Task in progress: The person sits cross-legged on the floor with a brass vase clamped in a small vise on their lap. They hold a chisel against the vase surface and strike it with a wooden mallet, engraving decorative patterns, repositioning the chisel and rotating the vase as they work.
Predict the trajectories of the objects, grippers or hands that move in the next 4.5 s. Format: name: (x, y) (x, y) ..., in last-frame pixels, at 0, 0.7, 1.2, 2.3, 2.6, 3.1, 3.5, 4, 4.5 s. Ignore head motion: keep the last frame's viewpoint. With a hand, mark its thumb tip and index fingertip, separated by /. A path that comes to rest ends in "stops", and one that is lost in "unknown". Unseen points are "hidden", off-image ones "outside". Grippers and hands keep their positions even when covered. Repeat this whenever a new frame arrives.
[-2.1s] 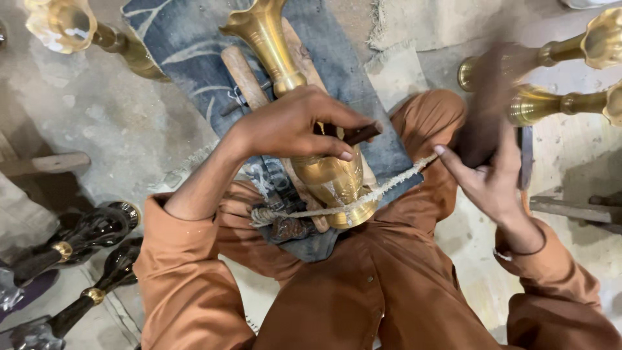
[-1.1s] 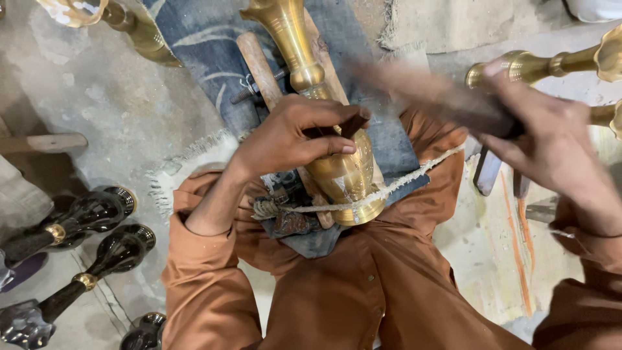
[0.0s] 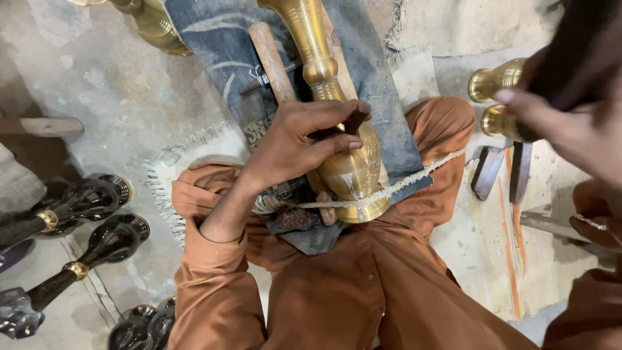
wooden mallet stick: (575, 53) (493, 54) (420, 89) (561, 138) (502, 147) (558, 205) (517, 179) (521, 163) (460, 127)
small metal chisel: (355, 120) (348, 118) (342, 121) (380, 115) (402, 150) (400, 162) (398, 162) (396, 151) (385, 129)
left hand: (357, 143)/(364, 105) (352, 142)/(357, 111) (350, 143)/(351, 118) (378, 147)/(409, 94) (376, 168)/(429, 148) (374, 175)/(428, 167) (372, 174)/(422, 166) (372, 168)/(422, 152) (372, 154)/(405, 116)
right hand: (499, 103)/(522, 63) (469, 116)/(471, 41) (482, 115)/(478, 42) (478, 190)/(514, 168) (451, 196)/(499, 165) (456, 198)/(530, 214) (446, 194)/(511, 182) (443, 186)/(489, 165) (455, 164)/(517, 123)

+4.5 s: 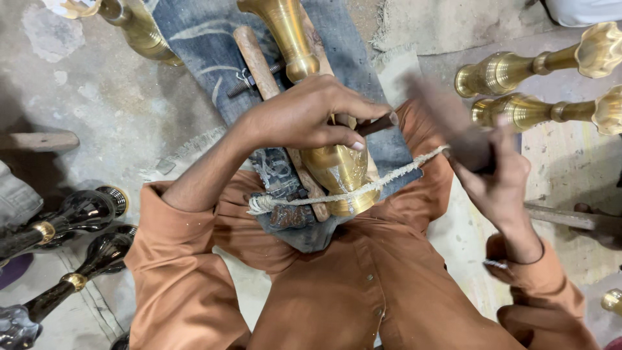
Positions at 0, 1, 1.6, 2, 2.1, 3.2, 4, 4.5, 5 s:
wooden mallet stick: (449, 122) (429, 96) (553, 47) (475, 55) (472, 71) (420, 92) (408, 100) (437, 75) (538, 53)
small metal chisel: (374, 125) (361, 113) (355, 111) (354, 113) (354, 114) (346, 123) (336, 129) (275, 123) (270, 155)
left hand: (363, 151)/(392, 112) (354, 138)/(364, 100) (356, 135)/(363, 94) (354, 136)/(361, 92) (354, 137)/(361, 94) (349, 142)/(347, 107) (342, 143)/(339, 116) (298, 133)/(287, 113) (291, 151)/(272, 147)
right hand: (447, 158)/(503, 114) (466, 126)/(504, 66) (487, 110)/(545, 36) (465, 109)/(489, 46) (472, 115)/(475, 56) (489, 108)/(491, 42) (485, 119)/(466, 53) (480, 129)/(490, 59) (503, 127)/(513, 93)

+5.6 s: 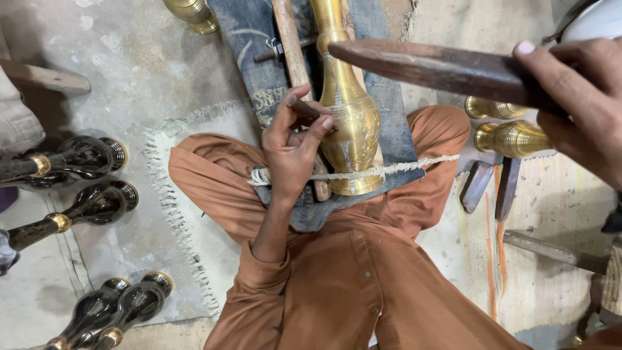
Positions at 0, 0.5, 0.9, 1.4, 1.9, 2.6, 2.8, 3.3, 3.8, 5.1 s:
wooden mallet stick: (447, 72) (423, 21) (362, 61) (310, 18) (285, 28) (236, 46) (265, 49) (344, 91) (305, 91) (339, 126)
small metal chisel: (309, 112) (315, 110) (312, 110) (308, 118) (305, 120) (307, 129) (306, 128) (307, 134) (310, 134) hidden
left hand: (327, 118)/(308, 86) (333, 119)/(318, 88) (328, 119)/(311, 93) (326, 121)/(309, 99) (326, 123)/(313, 110) (326, 129)/(311, 114) (327, 129)/(313, 115) (328, 132)/(314, 121) (330, 133)/(313, 120) (329, 144)/(320, 142)
right hand: (540, 105)/(525, 45) (513, 68)/(486, 11) (448, 52)/(407, 14) (462, 30)/(467, 11) unknown

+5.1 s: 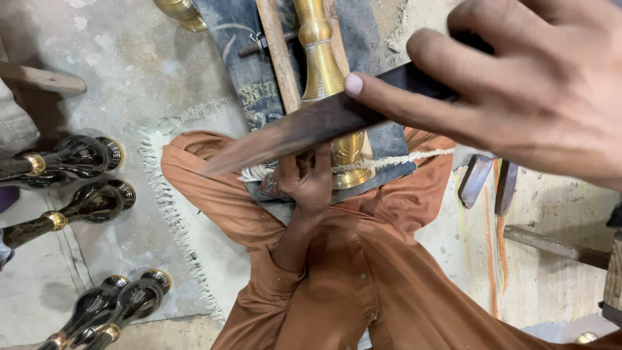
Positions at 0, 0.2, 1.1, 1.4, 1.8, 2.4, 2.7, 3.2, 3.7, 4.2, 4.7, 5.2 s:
wooden mallet stick: (326, 120) (336, 118) (337, 132) (334, 137) (388, 109) (452, 107) (561, 90) (508, 86) (426, 109) (473, 114) (511, 104) (417, 126)
small metal chisel: hidden hidden hidden hidden hidden (357, 110) (358, 106) (363, 104) (371, 109) (372, 113) (371, 117) (367, 124)
left hand: (323, 140)/(313, 138) (322, 141)/(310, 140) (332, 145)/(316, 138) (337, 154)/(323, 144) (308, 141)/(291, 134) (364, 126)/(369, 88) (364, 123)/(372, 84) (364, 123)/(374, 84) (362, 127)/(378, 92) (366, 132)/(386, 101) (363, 134)/(386, 102) (358, 137)/(382, 113)
right hand: (459, 96)/(369, 75) (450, 103)/(361, 81) (461, 110)/(378, 87) (474, 121)/(406, 96) (519, 102)/(469, 63) (478, 156)/(500, 121) (500, 143)/(551, 103) (478, 143)/(510, 102) (467, 147)/(505, 112) (455, 152)/(489, 122) (450, 165)/(493, 130) (446, 157)/(489, 134)

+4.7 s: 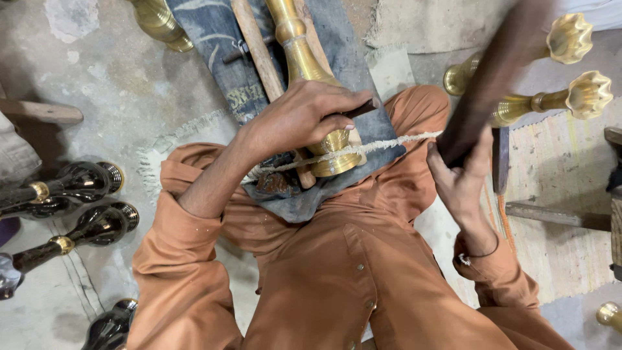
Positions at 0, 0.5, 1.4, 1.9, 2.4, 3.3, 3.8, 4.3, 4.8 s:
wooden mallet stick: (491, 83) (404, 116) (407, 123) (396, 91) (420, 70) (386, 102) (363, 115) (382, 108) (402, 100)
small metal chisel: (358, 110) (354, 117) (350, 126) (325, 118) (330, 113) (333, 124) (328, 129) (324, 135) (269, 117)
left hand: (351, 127)/(369, 94) (348, 131)/(367, 105) (340, 136)/(355, 115) (332, 128)/(329, 111) (333, 128)/(331, 110) (329, 136)/(334, 121) (328, 139)/(329, 120) (321, 143)/(324, 128) (289, 121)/(277, 103)
right hand: (442, 150)/(477, 109) (437, 143)/(473, 114) (445, 141)/(470, 111) (454, 98)/(448, 61) (448, 98)/(440, 50) (444, 112)/(450, 68) (445, 112)/(446, 75) (447, 113)/(444, 80) (459, 121)/(459, 77)

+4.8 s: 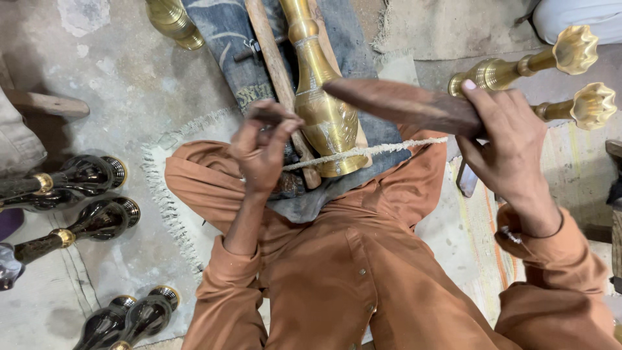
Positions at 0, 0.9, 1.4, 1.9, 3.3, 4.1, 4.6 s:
wooden mallet stick: (408, 105) (414, 96) (408, 95) (451, 80) (478, 42) (475, 42) (430, 68)
small metal chisel: (275, 117) (271, 39) (269, 41) (304, 78) (348, 80) (348, 82) (347, 92)
left hand: (295, 122)/(284, 103) (310, 35)/(295, 30) (303, 38)/(283, 42) (315, 97)/(312, 80) (353, 99)/(344, 75) (351, 103)/(346, 79) (351, 110)/(353, 84)
right hand: (463, 128)/(466, 84) (401, 165)/(408, 145) (398, 167)/(405, 145) (419, 155)/(428, 127) (462, 98)/(490, 23) (450, 97)/(468, 33) (449, 103)/(464, 44)

